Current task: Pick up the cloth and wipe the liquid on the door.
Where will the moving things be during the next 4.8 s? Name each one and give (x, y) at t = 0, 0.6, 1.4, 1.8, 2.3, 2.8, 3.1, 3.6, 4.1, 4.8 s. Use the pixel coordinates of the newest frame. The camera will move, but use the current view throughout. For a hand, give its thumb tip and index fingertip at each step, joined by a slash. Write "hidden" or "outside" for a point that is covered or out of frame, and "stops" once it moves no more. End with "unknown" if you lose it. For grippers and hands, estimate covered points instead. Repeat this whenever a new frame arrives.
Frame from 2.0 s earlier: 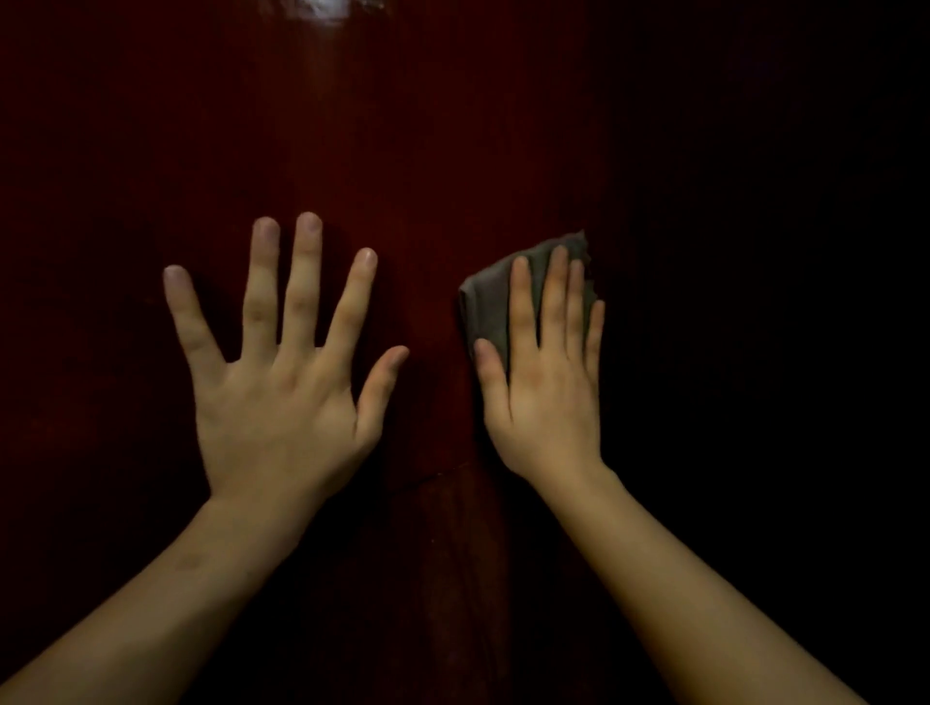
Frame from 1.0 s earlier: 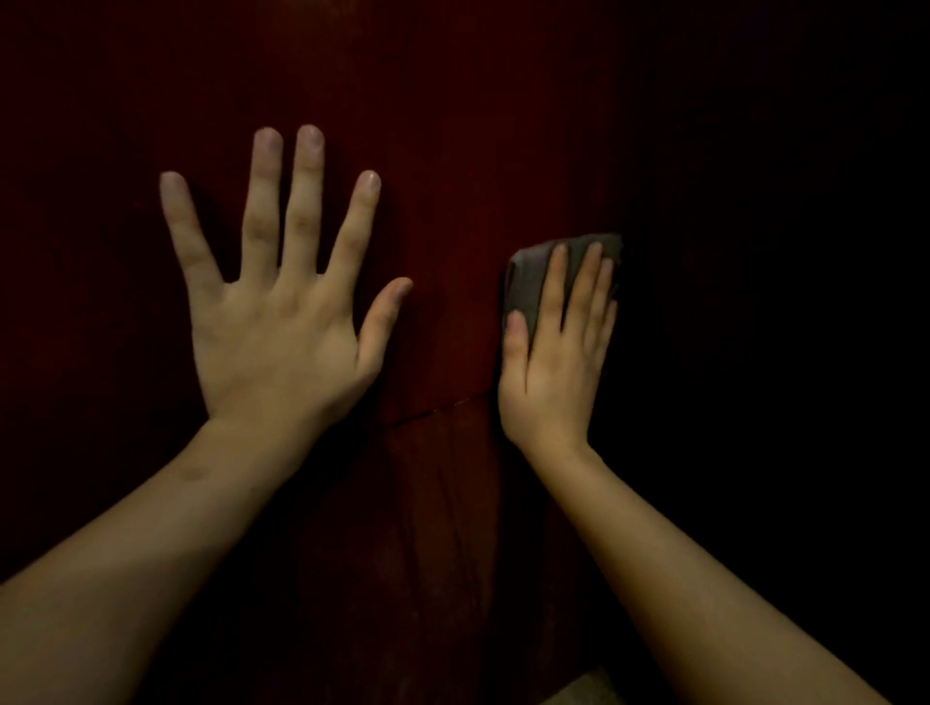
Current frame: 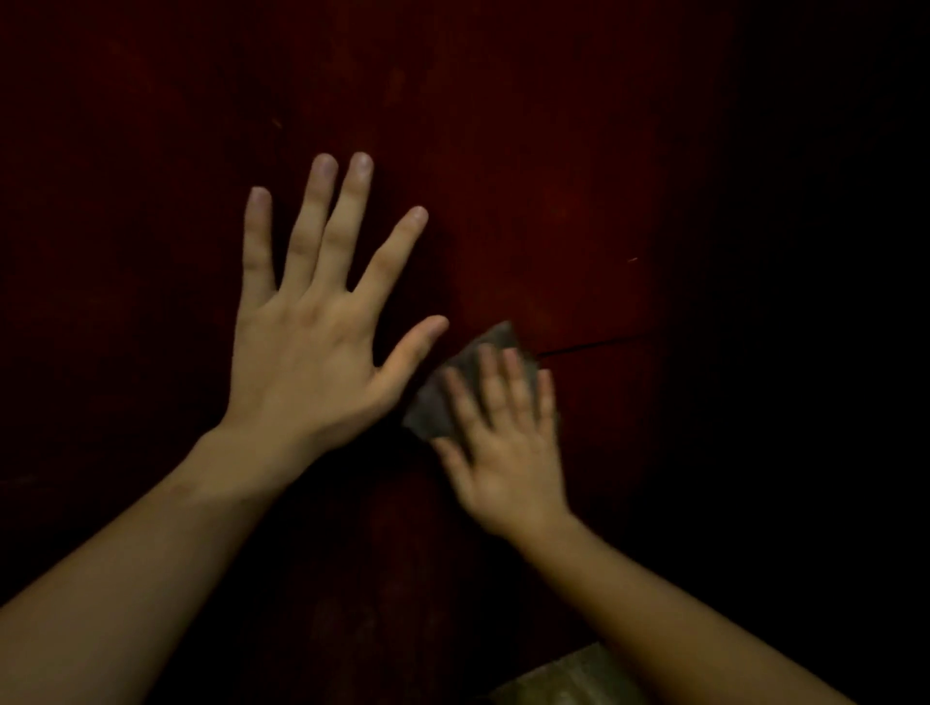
gray cloth: (480, 390) (263, 398) (280, 378) (6, 614) outside outside outside outside (24, 690) (270, 614)
left hand: (438, 308)/(407, 198) outside outside outside outside outside outside outside outside outside
right hand: (443, 433)/(455, 360) (214, 456)/(231, 363) (245, 429)/(258, 339) outside outside outside outside outside outside (275, 647)/(204, 625)

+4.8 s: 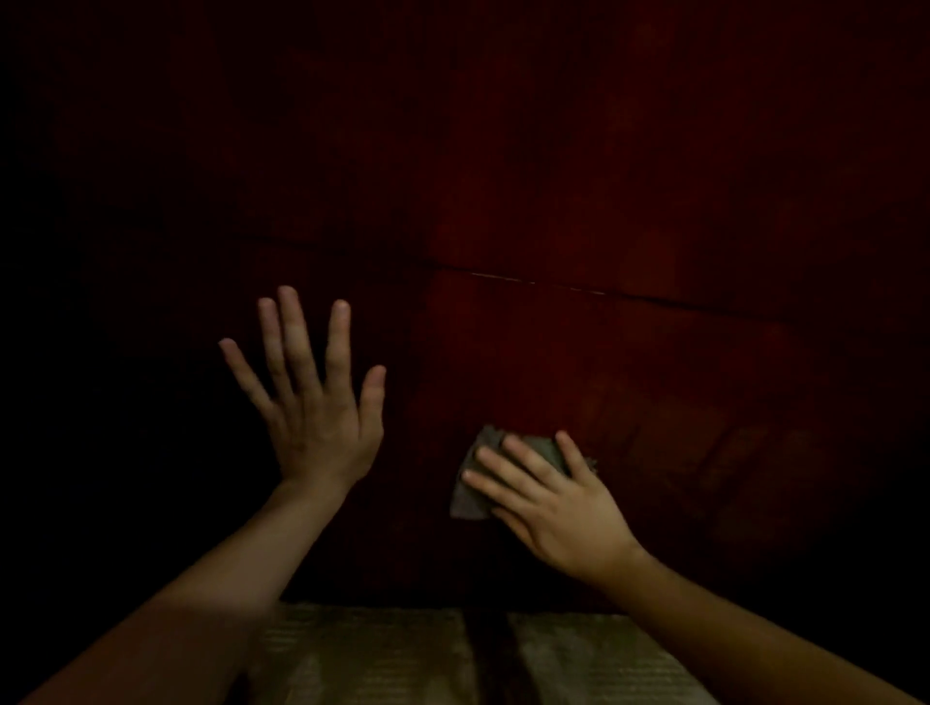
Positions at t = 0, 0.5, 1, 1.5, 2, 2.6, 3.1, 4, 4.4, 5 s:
gray cloth: (516, 474) (672, 340) (708, 408) (696, 498) (783, 488) (851, 507) (824, 537) (756, 555) (755, 545) (568, 546)
left hand: (372, 361)/(328, 297) (541, 382)/(549, 316) (581, 412)/(584, 344) (649, 432)/(656, 364) (727, 434)/(733, 364) (749, 442)/(754, 372) (729, 459)/(757, 398) (691, 488)/(707, 430) (643, 503)/(676, 457) (439, 500)/(471, 430)
right hand: (505, 501)/(473, 460) (620, 378)/(651, 307) (674, 439)/(689, 381) (684, 523)/(674, 481) (742, 510)/(787, 461) (823, 499)/(891, 481) (784, 535)/(836, 505) (741, 576)/(746, 533) (743, 567)/(731, 529) (581, 559)/(544, 538)

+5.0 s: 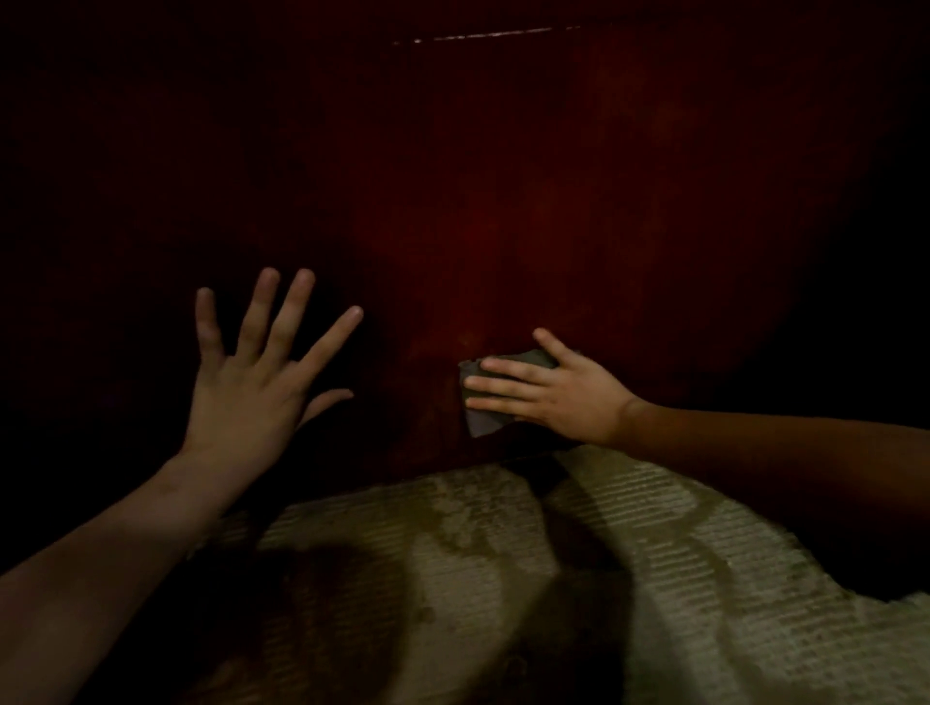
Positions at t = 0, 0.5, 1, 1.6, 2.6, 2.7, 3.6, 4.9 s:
gray cloth: (509, 392) (548, 363) (346, 398) (468, 346) (182, 376) (186, 421) (437, 447) (630, 430)
left hand: (345, 380)/(345, 296) (310, 388)/(295, 295) (199, 387)/(104, 273) (47, 357)/outside (32, 337)/outside (30, 340)/outside (271, 327)/(179, 269) (560, 335)/(575, 263)
right hand: (529, 402)/(476, 390) (567, 380)/(510, 365) (369, 419)/(291, 401) (477, 375)/(422, 342) (221, 414)/(120, 384) (223, 445)/(127, 424) (473, 442)/(400, 446) (649, 426)/(595, 428)

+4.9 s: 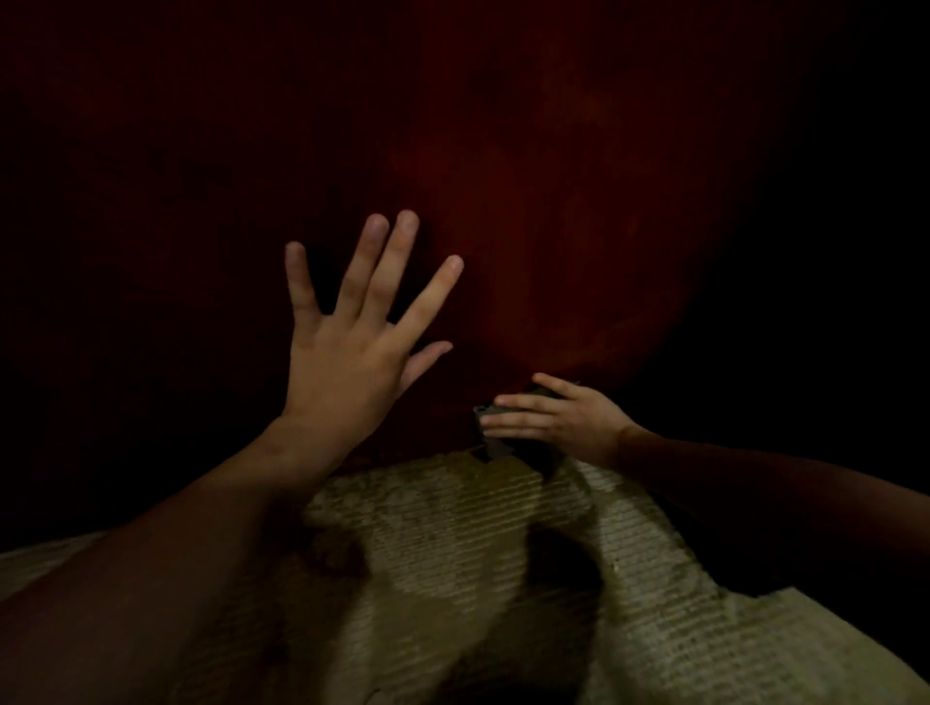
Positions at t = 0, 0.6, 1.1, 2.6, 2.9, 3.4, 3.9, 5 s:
gray cloth: (526, 430) (594, 377) (630, 361) outside outside outside hidden outside
left hand: (435, 328)/(439, 241) (464, 318)/(475, 238) (478, 317)/(483, 236) outside outside unknown
right hand: (547, 425)/(488, 429) (568, 394)/(600, 340) (586, 364)/(659, 321) outside outside unknown

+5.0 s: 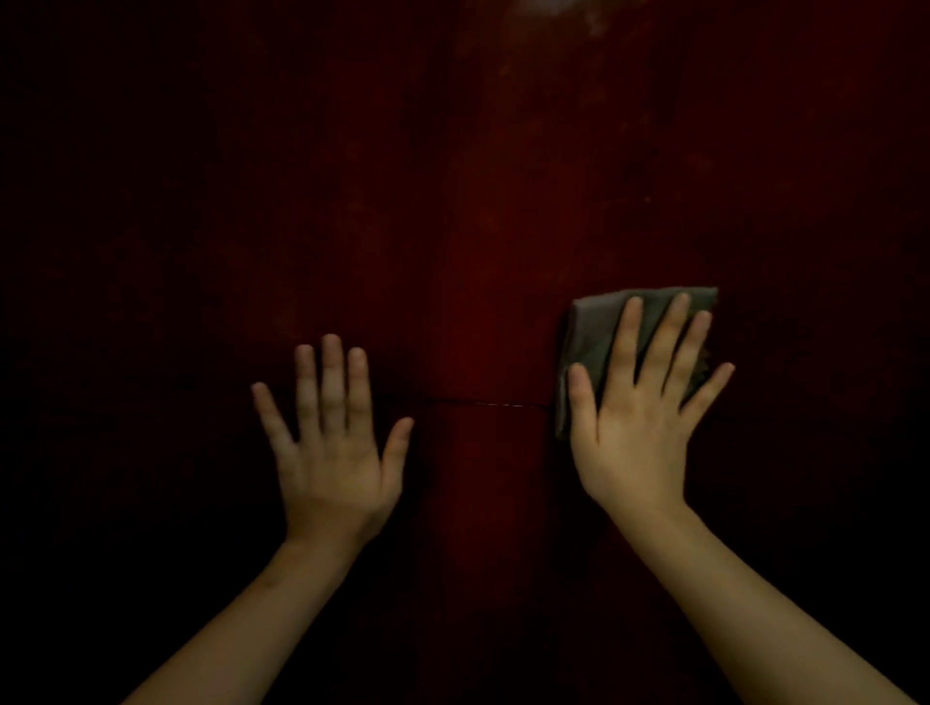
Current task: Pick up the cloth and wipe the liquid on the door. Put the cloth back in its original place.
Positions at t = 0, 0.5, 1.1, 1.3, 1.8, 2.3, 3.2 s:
gray cloth: (636, 356) (507, 403) (343, 504) (240, 597) outside outside outside
left hand: (402, 414)/(342, 345) (444, 409)/(427, 387) (307, 394)/(316, 413) (210, 483)/(222, 495) outside outside outside
right hand: (577, 368)/(646, 304) (475, 445)/(493, 370) (380, 476)/(388, 438) (281, 588)/(268, 568) outside outside outside

